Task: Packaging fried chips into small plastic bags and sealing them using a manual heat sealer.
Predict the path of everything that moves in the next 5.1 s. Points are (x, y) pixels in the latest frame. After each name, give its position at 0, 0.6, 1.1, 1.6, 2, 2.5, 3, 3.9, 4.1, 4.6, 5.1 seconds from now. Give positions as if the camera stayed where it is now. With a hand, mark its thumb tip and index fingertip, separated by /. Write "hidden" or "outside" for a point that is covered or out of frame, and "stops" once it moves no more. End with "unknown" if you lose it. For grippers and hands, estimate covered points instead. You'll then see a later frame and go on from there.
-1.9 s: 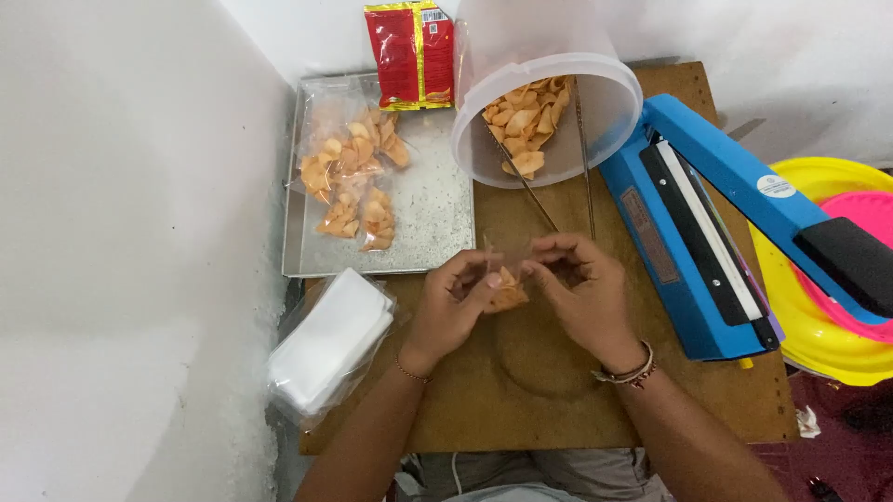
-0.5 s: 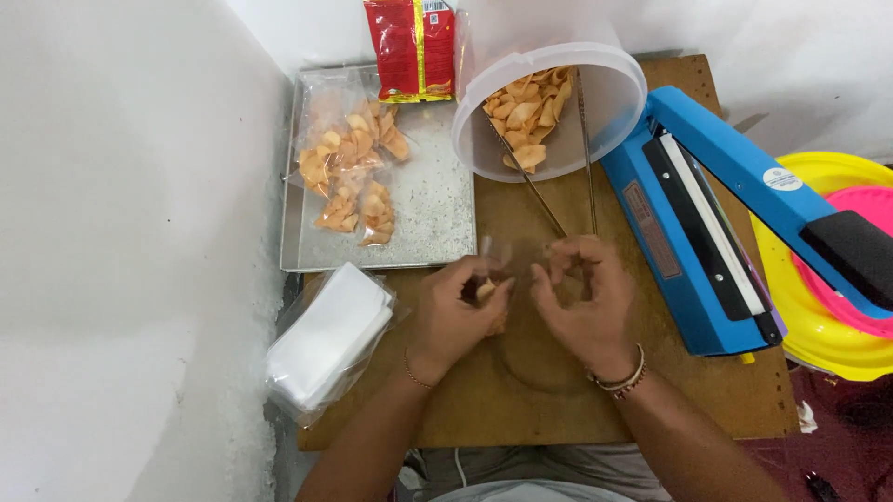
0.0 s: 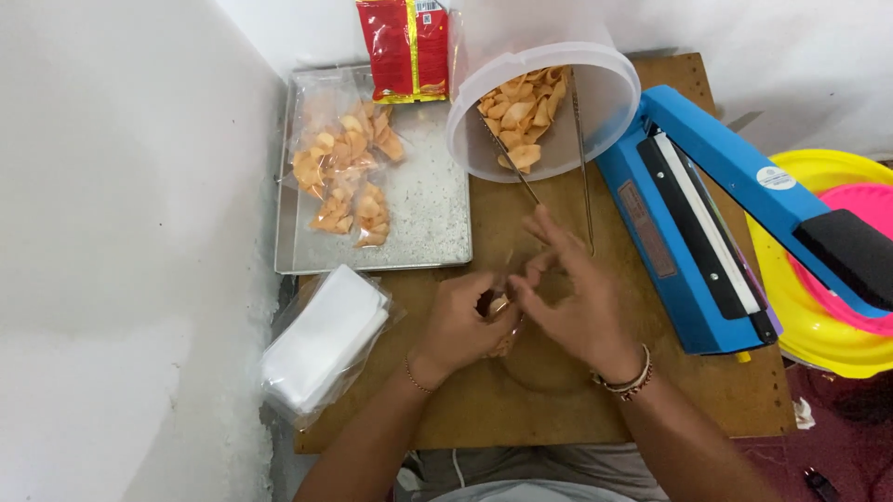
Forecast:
small clear bag of chips: (500, 307) (500, 321) (484, 293) (480, 290) (515, 250) (551, 221) (580, 279) (599, 277) (599, 272) (672, 247) (672, 234)
left hand: (516, 294)/(510, 298) (510, 307)/(502, 298) (477, 263)/(465, 261) (472, 266)/(454, 241) (559, 300)/(475, 225) (561, 248)/(530, 194) (590, 307)/(579, 238) (604, 301)/(583, 257) (607, 295)/(587, 258) (667, 275)/(660, 228) (679, 274)/(669, 216)
right hand: (516, 278)/(538, 206) (494, 292)/(532, 198) (499, 289)/(508, 223) (484, 315)/(492, 327) (489, 283)/(491, 275) (539, 313)/(531, 253) (567, 317)/(602, 255) (611, 305)/(655, 255) (691, 363)/(711, 306) outside (880, 334)/outside

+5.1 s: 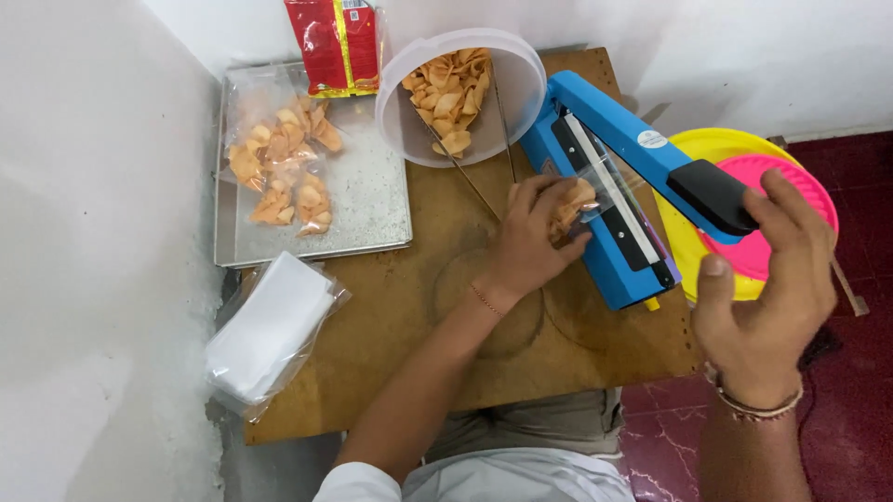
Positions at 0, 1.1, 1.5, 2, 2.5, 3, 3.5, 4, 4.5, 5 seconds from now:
small clear bag of chips: (579, 199) (571, 201) (568, 202) stops
left hand: (588, 235)/(576, 184) (570, 223)/(562, 179) (571, 226)/(561, 178) (570, 226)/(560, 179) (558, 230)/(557, 177) (557, 231)/(555, 183) (557, 232)/(550, 184) (556, 233)/(548, 186) stops
right hand: (717, 250)/(751, 197) (673, 284)/(736, 241) (663, 290)/(729, 250) (631, 307)/(711, 265) (626, 307)/(699, 270) (623, 307)/(702, 270) (623, 302)/(704, 272) (626, 294)/(701, 271) stops

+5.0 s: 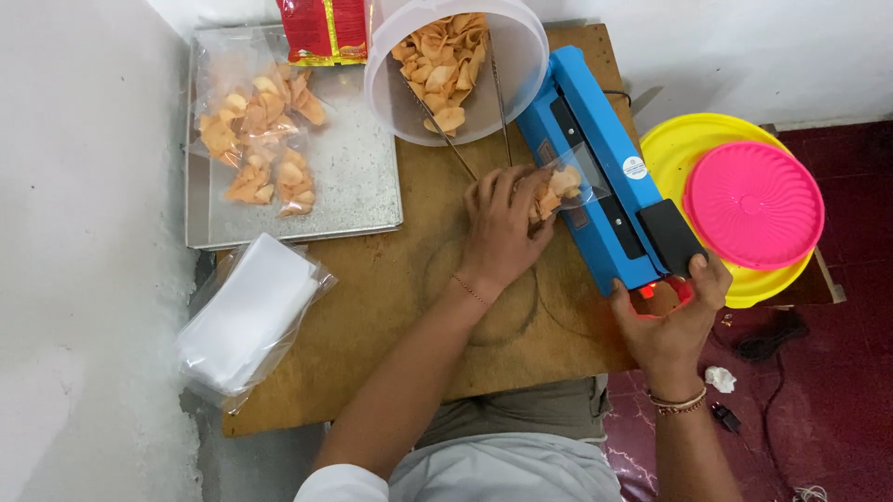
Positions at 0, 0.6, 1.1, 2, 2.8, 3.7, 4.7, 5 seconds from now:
small clear bag of chips: (561, 187) (561, 187) (561, 187) (556, 164) (492, 259) (462, 288) (218, 122) (205, 137)
left hand: (547, 218)/(547, 173) (547, 217)/(548, 172) (547, 216)/(546, 172) (557, 177)/(543, 147) (448, 264)/(491, 257) (427, 297)/(470, 291) (241, 133)/(207, 115) (235, 189)/(206, 166)
right hand: (622, 281)/(701, 260) (621, 283)/(700, 261) (618, 284)/(709, 267) (615, 286)/(727, 262) (552, 298)/(552, 246) (488, 240)/(485, 251) (443, 329)/(439, 314) (443, 332)/(438, 316)

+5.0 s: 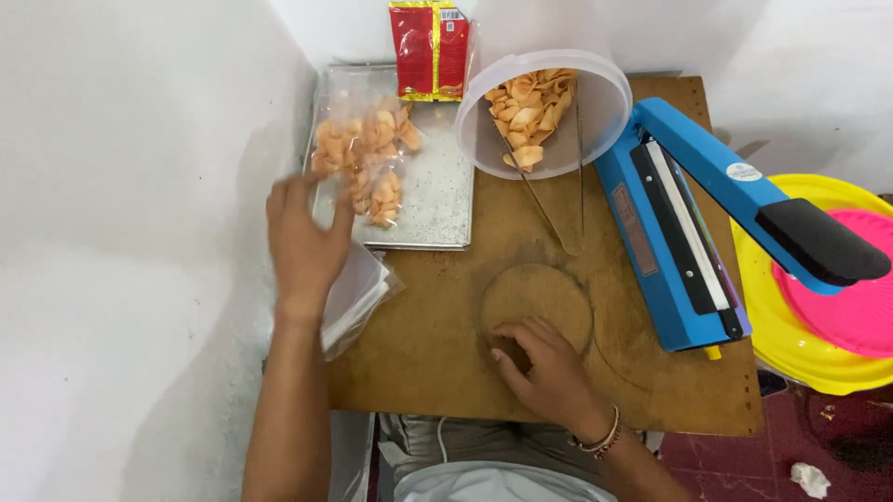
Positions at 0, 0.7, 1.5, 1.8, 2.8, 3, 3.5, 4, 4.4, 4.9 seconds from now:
empty clear plastic bag: hidden (339, 288) (415, 216) (514, 191) (499, 225) (492, 240) (479, 230) stops
left hand: (343, 198)/(324, 176) (339, 316)/(342, 314) (409, 253)/(375, 252) (492, 213)/(466, 204) (497, 227)/(492, 219) (499, 232)/(489, 224) (489, 225)/(486, 217) (474, 211)/(474, 219) (472, 211)/(472, 225) (474, 211)/(470, 227)
right hand: (497, 352)/(493, 336) (500, 348)/(498, 346) (505, 309)/(499, 284) (502, 246)/(502, 234) (504, 262)/(502, 262) (507, 260)/(499, 260) (533, 241)/(531, 233) (535, 250)/(536, 246) (559, 245)/(546, 235) (555, 240)/(540, 231)

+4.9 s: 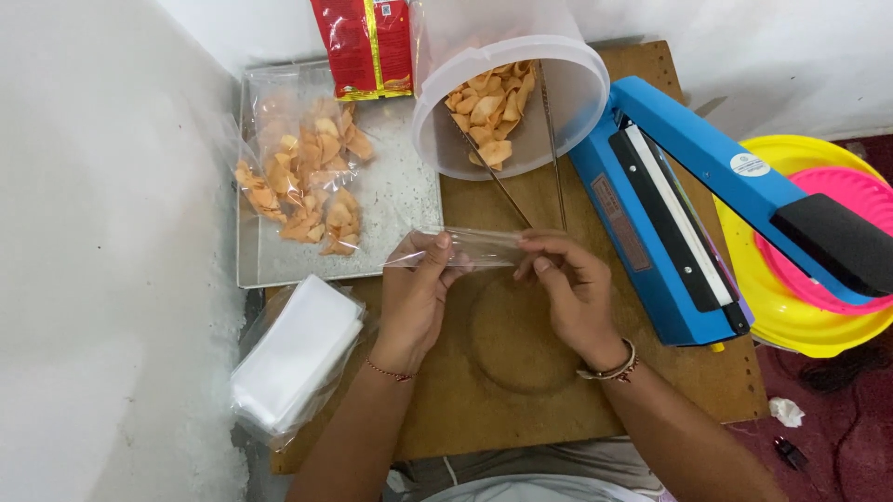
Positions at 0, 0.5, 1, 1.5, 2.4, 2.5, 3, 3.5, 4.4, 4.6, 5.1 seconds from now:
empty clear plastic bag: (456, 250) (460, 255) (462, 256) (471, 258) (500, 295) (501, 293) (504, 288) (483, 271) (426, 248) (422, 247) (415, 243)
metal tongs: (529, 180) (529, 180) (529, 180) (529, 180) (529, 180) (529, 180) (529, 180) (529, 180) (531, 167) (537, 154) (520, 140)
left hand: (445, 233)/(441, 249) (454, 239)/(451, 253) (459, 237)/(455, 256) (460, 237)/(462, 245) (502, 312)/(516, 253) (506, 308)/(508, 259) (499, 303)/(503, 266) (484, 281)/(480, 254) (442, 249)/(416, 207) (437, 250)/(416, 210) (428, 248)/(409, 208)
right hand: (539, 254)/(521, 246) (521, 264)/(511, 252) (514, 263)/(506, 250) (504, 274)/(503, 251) (509, 292)/(512, 292) (510, 293)/(510, 293) (522, 286)/(503, 290) (566, 242)/(553, 225) (548, 227)/(570, 204) (563, 207)/(558, 227) (530, 167)/(526, 189)

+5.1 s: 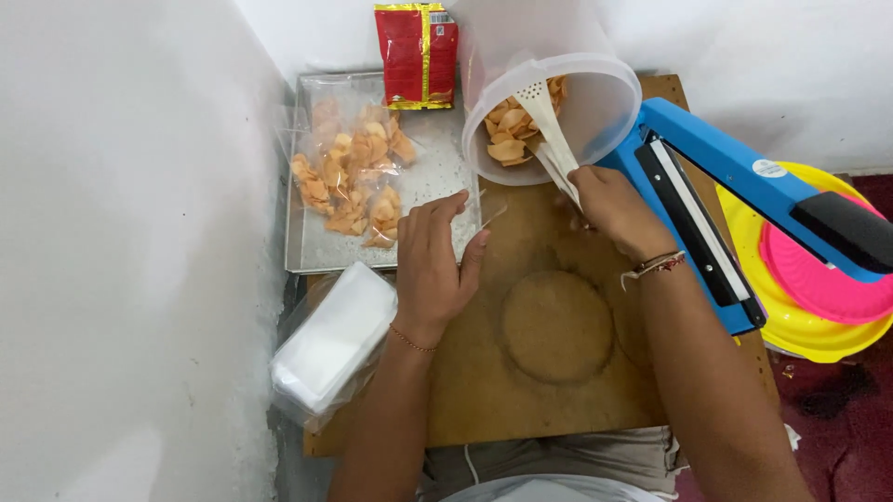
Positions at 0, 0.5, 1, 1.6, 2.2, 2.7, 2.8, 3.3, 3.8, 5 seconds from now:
metal tongs: (555, 148) (562, 149) (570, 146) (577, 146) (554, 162) (557, 152) (559, 155) (589, 209) (572, 250) (597, 242)
right hand: (568, 169)/(559, 192) (596, 168)/(585, 207) (605, 160)/(580, 179) (615, 161)/(588, 179) (580, 193)/(593, 194) (591, 184)/(609, 184) (589, 188)/(610, 181) (621, 252)/(634, 227) (591, 285)/(622, 268) (619, 274)/(634, 266)

